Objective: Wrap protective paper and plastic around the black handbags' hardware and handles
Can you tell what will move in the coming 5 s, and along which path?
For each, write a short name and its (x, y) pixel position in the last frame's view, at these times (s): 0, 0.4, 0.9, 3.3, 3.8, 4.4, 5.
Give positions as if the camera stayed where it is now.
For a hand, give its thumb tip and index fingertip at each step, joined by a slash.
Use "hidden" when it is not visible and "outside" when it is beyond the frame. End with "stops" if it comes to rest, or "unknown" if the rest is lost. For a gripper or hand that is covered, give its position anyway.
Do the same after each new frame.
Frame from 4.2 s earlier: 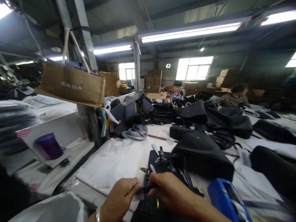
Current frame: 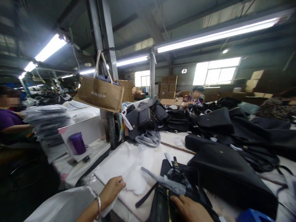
clear plastic strap sleeve: (130, 170) (113, 205) (158, 205) (151, 187) (143, 197) (138, 192) (136, 190)
left hand: (126, 184)/(121, 189) (118, 209)/(117, 218) (164, 193)/(167, 193) (150, 188)/(147, 196) unknown
right hand: (187, 212)/(170, 200) (182, 205)/(167, 190) (176, 221)/(167, 217) unknown

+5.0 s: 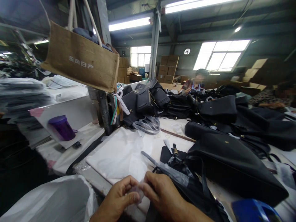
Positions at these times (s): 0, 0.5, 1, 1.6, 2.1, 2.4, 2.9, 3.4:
black handbag with gold zipper: (187, 196) (177, 197) (173, 193) (187, 197) (190, 181) (195, 186) (193, 183) (186, 180)
clear plastic strap sleeve: (138, 190) (133, 185) (130, 188) (135, 194) (145, 196) (151, 196) (156, 194) (159, 190)
left hand: (141, 194)/(139, 196) (133, 187)/(130, 196) (130, 187)/(126, 195) (135, 192)/(132, 199) (144, 195)/(142, 198) (151, 195)/(146, 198) (156, 187)/(152, 193) (157, 184)/(155, 192)
right hand: (142, 186)/(147, 193) (149, 180)/(148, 178) (159, 176)/(158, 177) (170, 194)/(171, 201) (169, 195)/(167, 197) (163, 202)/(153, 188) (168, 194)/(164, 194) (170, 200)/(170, 196)

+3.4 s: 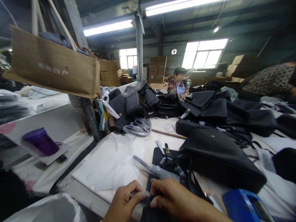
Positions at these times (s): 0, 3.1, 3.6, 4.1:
black handbag with gold zipper: (173, 182) outside outside outside
clear plastic strap sleeve: (146, 198) outside outside outside
right hand: (157, 206)/(157, 203) outside outside outside

